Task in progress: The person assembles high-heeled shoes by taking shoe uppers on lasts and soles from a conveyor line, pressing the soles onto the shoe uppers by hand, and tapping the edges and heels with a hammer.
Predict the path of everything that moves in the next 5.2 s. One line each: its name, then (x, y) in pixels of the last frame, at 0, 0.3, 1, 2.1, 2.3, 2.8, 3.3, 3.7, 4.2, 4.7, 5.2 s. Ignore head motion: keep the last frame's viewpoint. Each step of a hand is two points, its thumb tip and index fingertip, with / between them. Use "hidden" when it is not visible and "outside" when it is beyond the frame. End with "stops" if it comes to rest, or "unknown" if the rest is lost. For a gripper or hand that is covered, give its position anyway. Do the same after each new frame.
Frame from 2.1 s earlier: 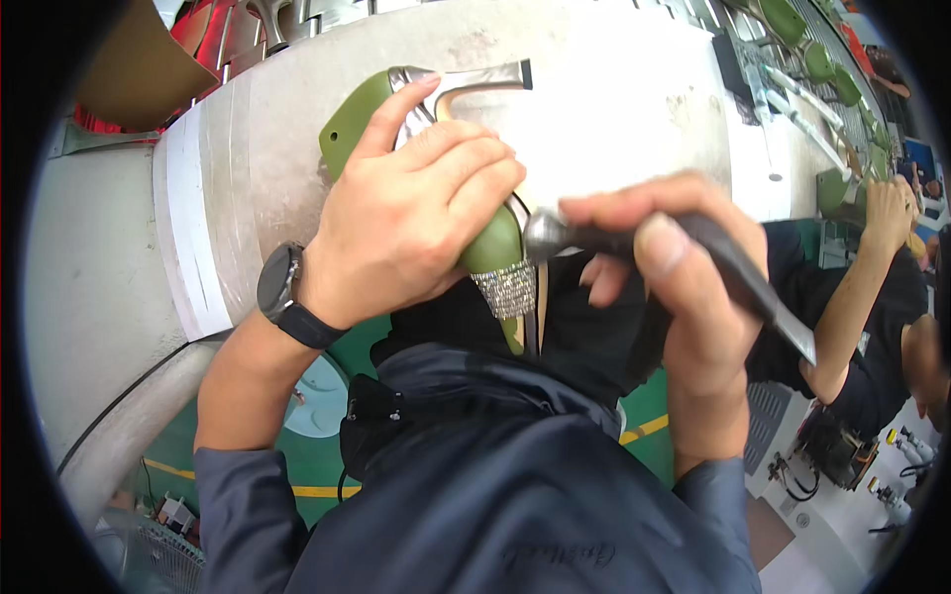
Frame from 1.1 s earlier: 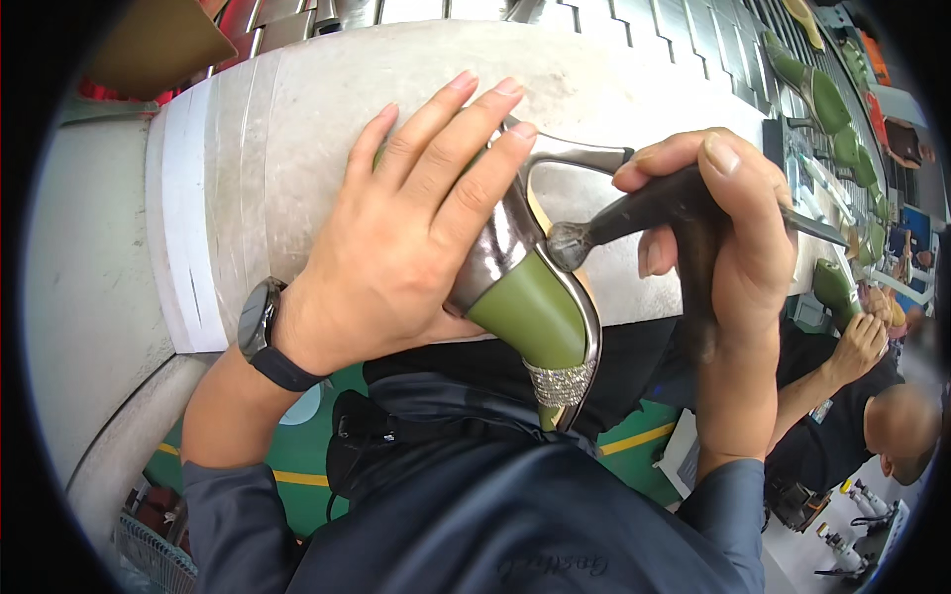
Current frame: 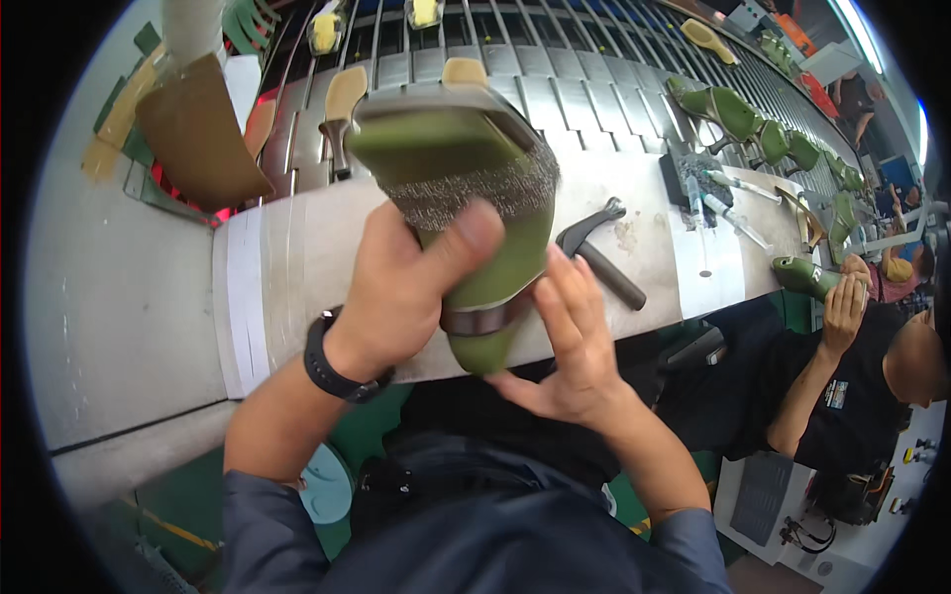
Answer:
high-heeled shoe on green last: (468, 223) (557, 71) (580, 81) stops
cobbler's hammer: (594, 252) (594, 252) (594, 252) (594, 252) (594, 252) (594, 252) (561, 255) (625, 228) stops
white glue syringe: (739, 223) (739, 223) (739, 223) (739, 223) (745, 234) (725, 220) (715, 211) stops
tan sole with metallic heel: (465, 74) (465, 74) (465, 74) (465, 74) (465, 74) (465, 74) (479, 87) (470, 167) (500, 201) (506, 175) (501, 193)
shoe upper on green last: (425, 10) (425, 10) (425, 10) (425, 10) (425, 10) (425, 10) (425, 10) (425, 10) (425, 10) outside (409, 26)
left hand: (493, 205)/(509, 181) (532, 250)/(522, 195) (489, 358)/(494, 333) (485, 355)/(486, 335) (483, 352)/(486, 333) (490, 344)/(484, 321) (467, 116)/(456, 110) (442, 209)/(460, 187) (446, 144)/(450, 104) (450, 15)/outside (400, 44)/(369, 19)
right hand: (499, 356)/(538, 270) (551, 101)/(563, 71) (680, 288)/(719, 250) (718, 256)/(744, 237) (723, 224)/(731, 209) (713, 214)/(714, 201) (572, 279)/(584, 247) (566, 274)/(578, 226) (505, 257)/(521, 223) (500, 281)/(516, 243) (493, 267)/(506, 243)

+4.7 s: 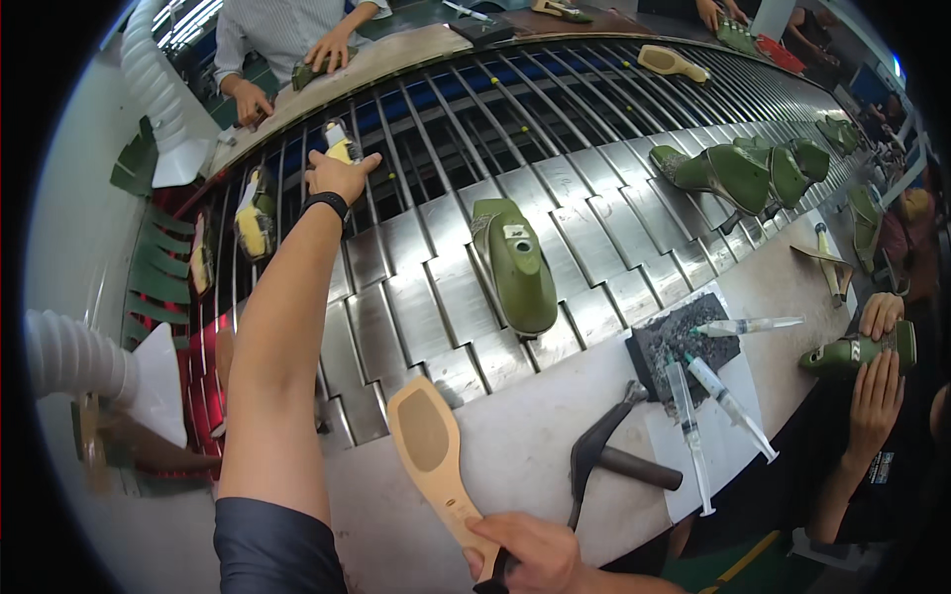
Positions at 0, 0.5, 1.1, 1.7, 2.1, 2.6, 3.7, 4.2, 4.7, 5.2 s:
tan sole with metallic heel: (441, 475) (435, 473) (451, 445) (465, 462) (472, 463) (531, 570) outside outside outside outside
shoe upper on green last: (340, 146) (327, 206) (360, 574) outside outside outside hidden outside outside outside
left hand: (377, 155)/(313, 152) (325, 232)/(288, 203) (348, 587)/(310, 563) outside/(224, 565) outside/(177, 538) outside/(219, 585) unknown
right hand: (469, 548)/(476, 521) (462, 534)/(468, 515) (456, 489)/(487, 492) (475, 501)/(502, 512) (500, 530)/(513, 509) outside/(572, 590) outside outside outside outside

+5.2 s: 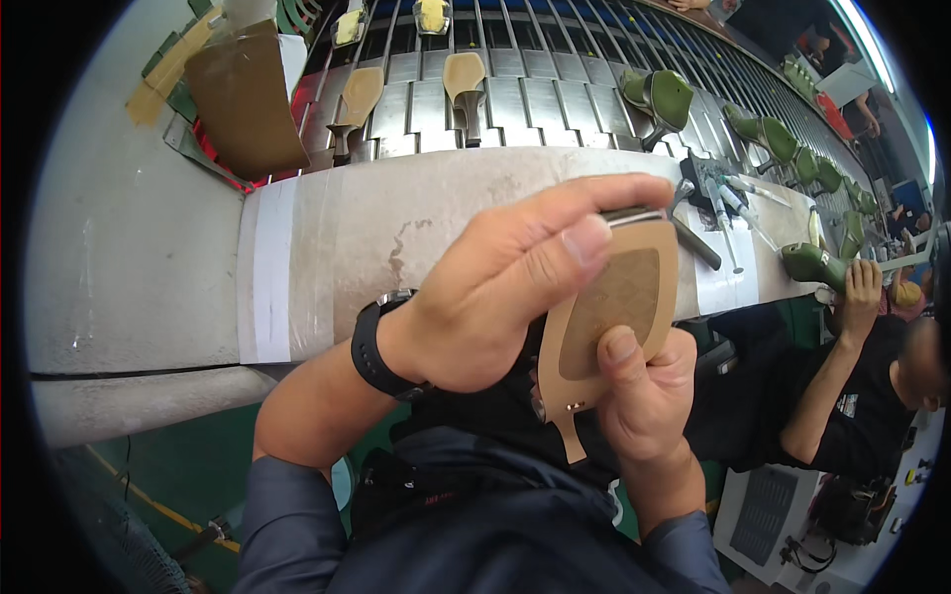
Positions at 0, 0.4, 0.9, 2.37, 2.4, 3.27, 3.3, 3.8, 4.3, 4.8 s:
tan sole with metallic heel: (606, 319) (633, 263) (603, 303) (540, 253) (541, 249) (451, 203) (452, 202) (492, 221) (571, 281) (537, 304)
shoe upper on green last: (594, 245) (567, 253) (555, 256) (478, 270) (484, 283) (508, 208) (508, 207) (526, 281) (522, 292) (504, 296)
left hand: (611, 219)/(649, 183) (562, 98)/(648, 131) (582, 253)/(623, 172) (536, 89)/(576, 83) (539, 79)/(579, 75) (434, 67)/(500, 51) (435, 67)/(501, 50) (515, 70)/(586, 76) (449, 155)/(497, 186) (495, 151)/(543, 201)
right hand: (611, 326)/(562, 328) (657, 245)/(596, 264) (638, 294)/(588, 300) (579, 235)/(549, 275) (588, 228)/(551, 262) (461, 257)/(474, 297) (460, 258)/(474, 298) (556, 205)/(572, 195) (610, 347)/(589, 318) (559, 273)/(546, 227)

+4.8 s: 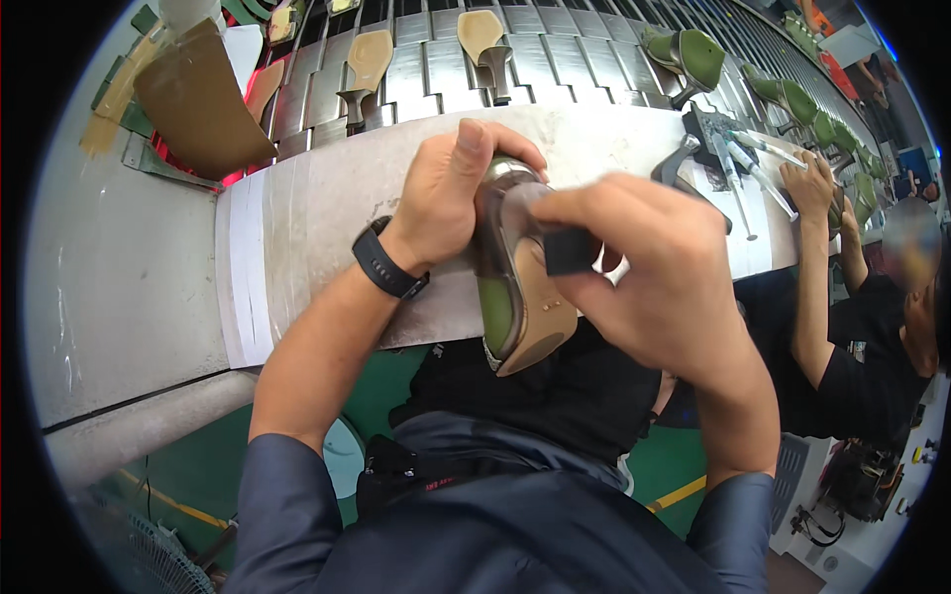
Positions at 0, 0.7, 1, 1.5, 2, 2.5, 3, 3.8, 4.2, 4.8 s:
tan sole with metallic heel: (538, 290) (519, 282) (513, 282) (530, 315) (565, 269) (564, 267) (564, 271) (564, 267) (485, 264) (479, 296)
shoe upper on green last: (501, 282) (486, 275) (479, 274) (489, 289) (515, 276) (513, 278) (515, 280) (513, 279) (470, 227) (478, 257)
left hand: (479, 117)/(542, 169) (476, 118)/(540, 184) (475, 134)/(530, 187) (507, 135)/(527, 149) (551, 123)/(554, 152) (556, 149)/(543, 165) (554, 158)/(539, 160) (555, 152)/(546, 158) (451, 310)/(418, 231) (477, 316)/(463, 248)
right hand: (562, 253)/(544, 203) (550, 269)/(546, 225) (538, 255)/(533, 224) (528, 194)/(554, 232) (552, 185)/(584, 189) (539, 206)/(547, 193) (526, 214)/(533, 195) (521, 226)/(523, 183) (520, 262)/(519, 188) (491, 302)/(488, 222)

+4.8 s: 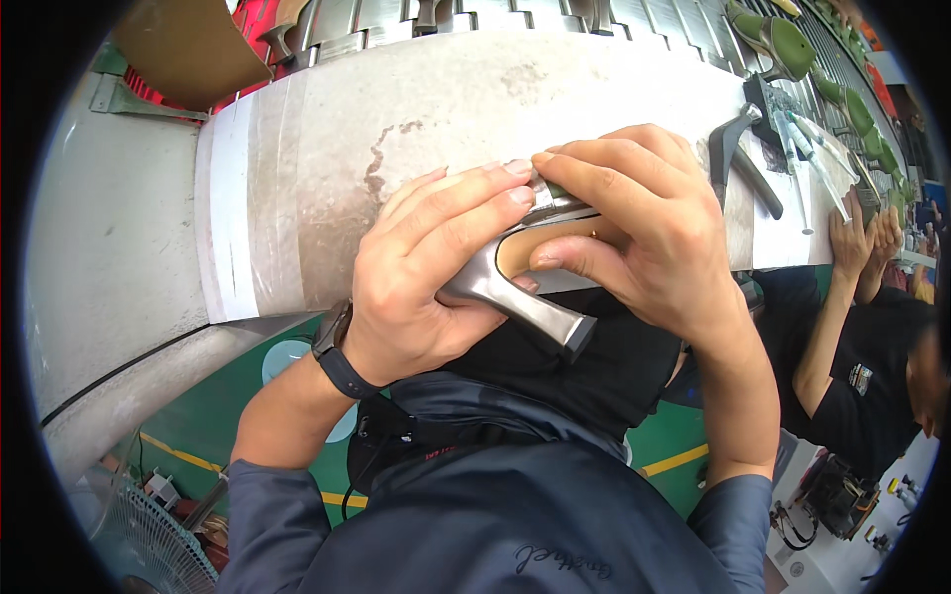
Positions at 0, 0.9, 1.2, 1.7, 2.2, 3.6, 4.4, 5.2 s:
cobbler's hammer: (739, 156) (739, 156) (739, 156) (739, 156) (739, 156) (726, 183) (740, 253) (752, 155)
tan sole with metallic heel: (535, 249) (525, 249) (561, 261) (561, 271) (565, 260) (621, 205) (633, 184) (622, 218)
shoe upper on green last: (538, 200) (542, 183) (559, 199) (560, 206) (574, 198) (572, 205) (590, 189) (588, 189)
left hand: (524, 272)/(524, 187) (523, 267)/(528, 181) (509, 287)/(562, 190) (499, 265)/(569, 189) (529, 296)/(575, 192) (574, 242)/(642, 126) (562, 250)/(653, 153) (561, 254)/(642, 130)
right hand: (548, 257)/(557, 160) (557, 221)/(560, 149) (575, 261)/(576, 160) (564, 232)/(588, 155) (586, 242)/(612, 156) (732, 197)/(737, 148) (678, 256)/(689, 207) (717, 165)/(695, 136)

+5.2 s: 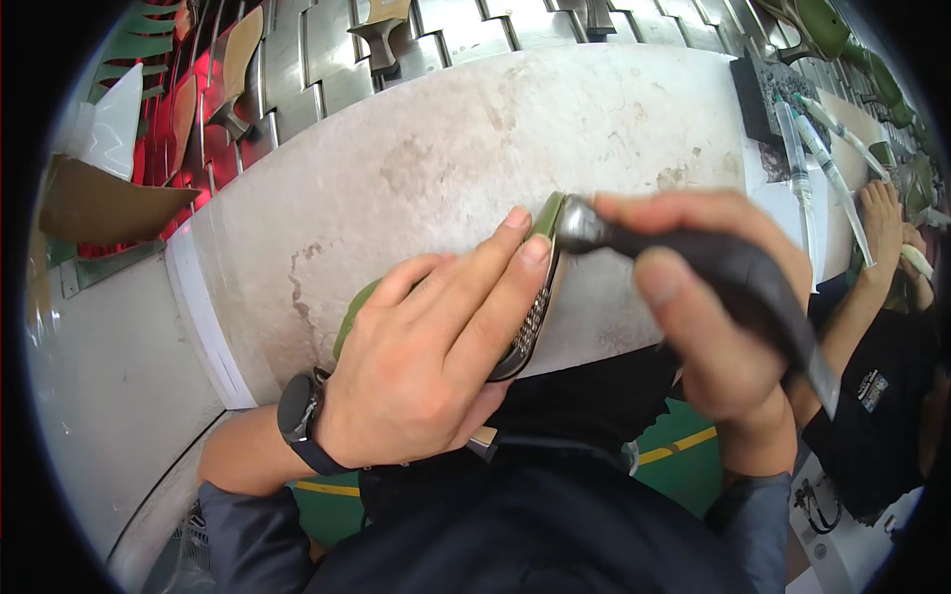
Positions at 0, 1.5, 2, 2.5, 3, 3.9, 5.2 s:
cobbler's hammer: (706, 270) (530, 482) (488, 492) (467, 502) (658, 430) outside (549, 505)
tan sole with metallic heel: (535, 334) (472, 375) (477, 372) (467, 371) (526, 320) (559, 431) (438, 325)
shoe upper on green last: (490, 304) (474, 320) (476, 319) (471, 321) (493, 309) (482, 420) (374, 329)
left hand: (484, 360)/(543, 228) (448, 334)/(467, 255) (455, 324)/(468, 262) (444, 320)/(463, 263) (513, 335)/(518, 200) (582, 423)/(655, 335) (480, 393)/(413, 382)
right hand: (653, 275)/(632, 212) (510, 433)/(521, 415) (468, 447)/(458, 424) (446, 449)/(445, 425) (591, 390)/(605, 338) outside (522, 495)/(518, 447)

